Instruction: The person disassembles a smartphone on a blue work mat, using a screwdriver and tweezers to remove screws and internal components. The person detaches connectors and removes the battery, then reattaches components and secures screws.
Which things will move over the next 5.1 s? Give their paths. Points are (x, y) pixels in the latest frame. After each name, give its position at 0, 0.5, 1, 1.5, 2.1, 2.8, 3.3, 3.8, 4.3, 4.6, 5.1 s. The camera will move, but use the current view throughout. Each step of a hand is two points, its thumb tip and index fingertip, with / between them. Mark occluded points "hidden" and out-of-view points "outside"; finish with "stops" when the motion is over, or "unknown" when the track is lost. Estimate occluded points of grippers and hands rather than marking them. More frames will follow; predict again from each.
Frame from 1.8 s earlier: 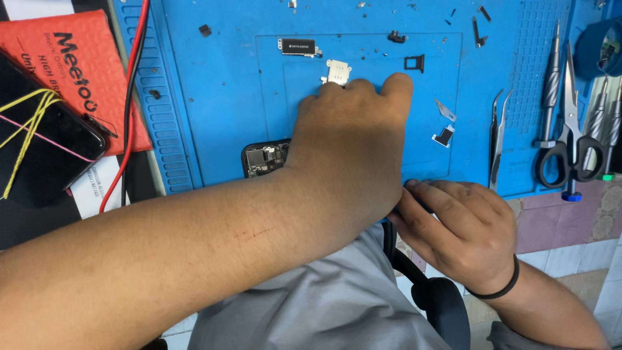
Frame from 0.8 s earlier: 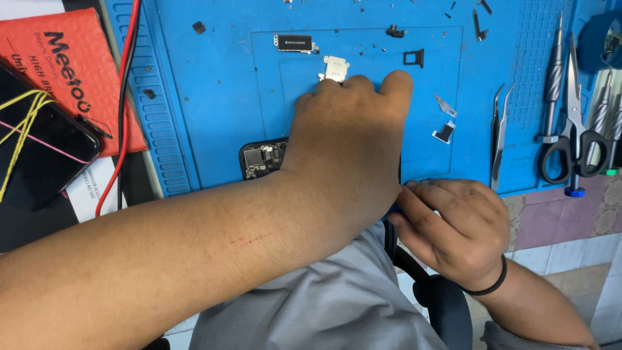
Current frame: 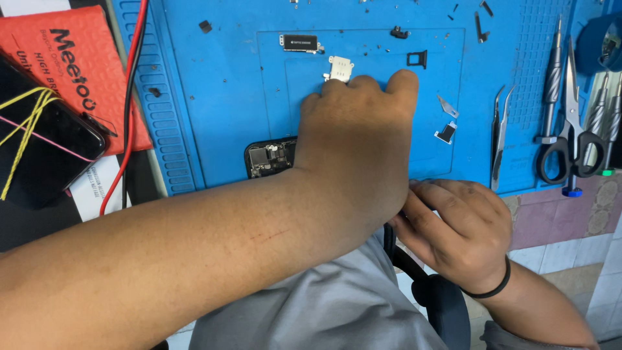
opened smartphone with exposed battery: (272, 157) (274, 153) (274, 154) (270, 151) (359, 172) (348, 192) (347, 193) (349, 193) (335, 214) (309, 257) (290, 231)
left hand: (385, 163)/(393, 106) (396, 176)/(394, 113) (391, 169)/(395, 111) (385, 165)/(392, 116) (357, 256)/(374, 178) (271, 282)/(231, 219) (269, 254)/(259, 135) (279, 247)/(265, 140) (289, 277)/(272, 180) (338, 349)/(275, 167) (333, 283)/(288, 169)
right hand: (394, 211)/(403, 194) (397, 211)/(406, 195) (392, 212)/(403, 195) (397, 217)/(408, 190) (384, 223)/(402, 176) (479, 198)/(500, 200) (470, 203)/(494, 189) (535, 174)/(560, 151) (377, 240)/(368, 154) (349, 265)/(353, 179) (333, 260)/(347, 168)

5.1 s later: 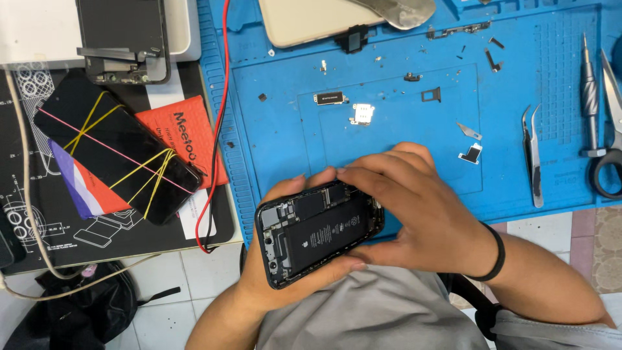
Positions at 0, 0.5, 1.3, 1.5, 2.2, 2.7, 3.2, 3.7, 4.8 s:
opened smartphone with exposed battery: (320, 231) (322, 233) (320, 237) (321, 237) (311, 241) (310, 217) (315, 211) stops
left hand: (354, 269)/(303, 182) (360, 282)/(309, 190) (360, 287)/(311, 193) (360, 286)/(309, 192) (351, 279)/(291, 189) (348, 256)/(352, 198) (344, 251)/(343, 196) (338, 243)/(341, 193) (353, 259)/(352, 202)
right hand: (355, 252)/(347, 177) (361, 231)/(359, 201) (356, 218)/(362, 205) (356, 220)/(360, 204) (358, 220)/(354, 203) outside outside outside outside

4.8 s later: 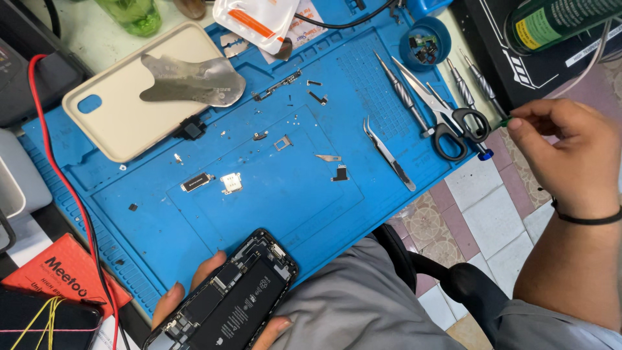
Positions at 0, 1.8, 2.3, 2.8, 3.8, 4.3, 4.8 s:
opened smartphone with exposed battery: (226, 297) (231, 327) (238, 327) (236, 332) (243, 322) (225, 313) (237, 300)
silver screwdriver with black cap: (464, 89) hidden (385, 144) (276, 212) (288, 179) (324, 183) (458, 61)
left hand: (283, 319)/(258, 268) (284, 336)/(181, 309) (293, 341)/(184, 319) outside/(202, 319) (297, 336)/(184, 335) (268, 329)/(160, 327) (274, 317)/(168, 310)

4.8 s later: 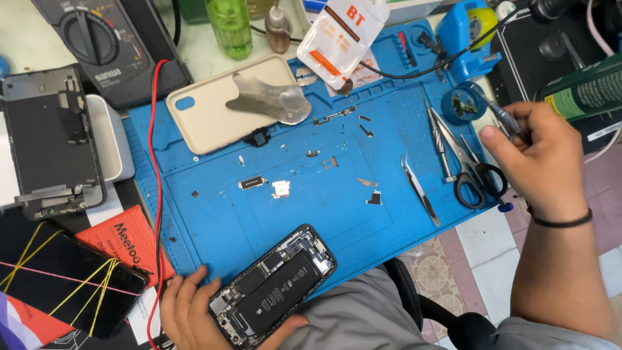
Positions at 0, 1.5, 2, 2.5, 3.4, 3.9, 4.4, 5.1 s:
opened smartphone with exposed battery: (273, 287) (293, 228) (280, 247) (269, 250) (248, 256) stops
silver screwdriver with black cap: (504, 118) hidden outside (474, 50) (319, 220) (298, 240) (308, 253) (317, 269)
left hand: (302, 312)/(212, 281) (243, 241)/(235, 229) (278, 270)/(217, 244) (282, 294)/(206, 244) (231, 279)/(144, 274) (235, 276)/(130, 276) (251, 290)/(179, 276) (265, 303)/(232, 289)

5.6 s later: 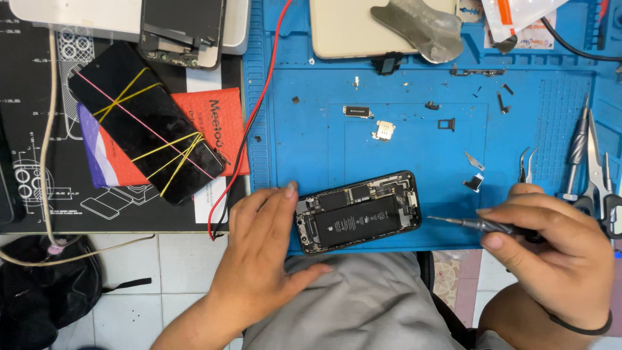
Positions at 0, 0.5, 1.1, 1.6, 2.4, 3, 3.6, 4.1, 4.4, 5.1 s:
opened smartphone with exposed battery: (358, 211) (360, 223) (417, 233) (413, 232) (411, 232) (403, 237) (392, 245) (387, 249) (386, 246) (360, 227)
silver screwdriver with black cap: (483, 226) (527, 213) (457, 205) (437, 199) (430, 198) hidden hidden hidden hidden hidden
left hand: (323, 266)/(292, 189) (339, 271)/(289, 179) (421, 298)/(344, 196) (415, 302)/(329, 195) (414, 303)/(332, 197) (412, 301)/(323, 198) (417, 302)/(392, 196) (413, 300)/(395, 200) (411, 298)/(391, 197) (417, 255)/(367, 179)
right hand: (482, 240)/(493, 212) (528, 239)/(535, 206) (496, 243)/(481, 215) (483, 231)/(467, 216) (480, 231)/(467, 224) (453, 232)/(460, 232) (452, 266)/(462, 259) (437, 247)/(444, 239) (430, 252)/(446, 240) (459, 235)/(456, 226)

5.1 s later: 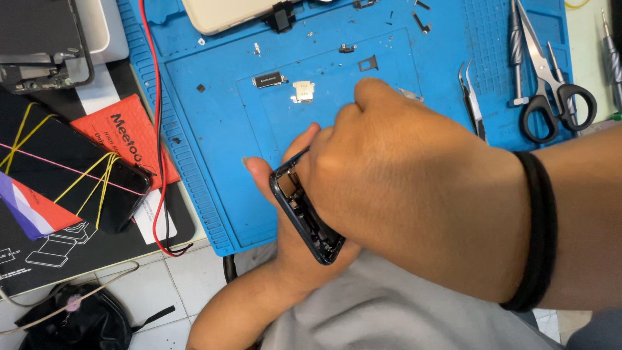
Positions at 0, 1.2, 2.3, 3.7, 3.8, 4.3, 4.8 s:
opened smartphone with exposed battery: (301, 204) (316, 207) (302, 191) (283, 194) (281, 196) (263, 192) (280, 181)
silver screwdriver with black cap: hidden hidden (454, 130) (300, 107) (279, 115) (316, 96) (334, 112)
left hand: (374, 212)/(274, 156) (360, 201)/(279, 140) (326, 235)/(229, 157) (298, 252)/(222, 187) (289, 248)/(212, 188) (256, 238)/(177, 192) (274, 237)/(211, 167)
right hand: (397, 181)/(389, 172) (404, 182)/(399, 169) (465, 147)/(478, 114) (333, 104)/(318, 87) (308, 111)/(290, 94) (337, 86)/(324, 71) (358, 102)/(348, 87)

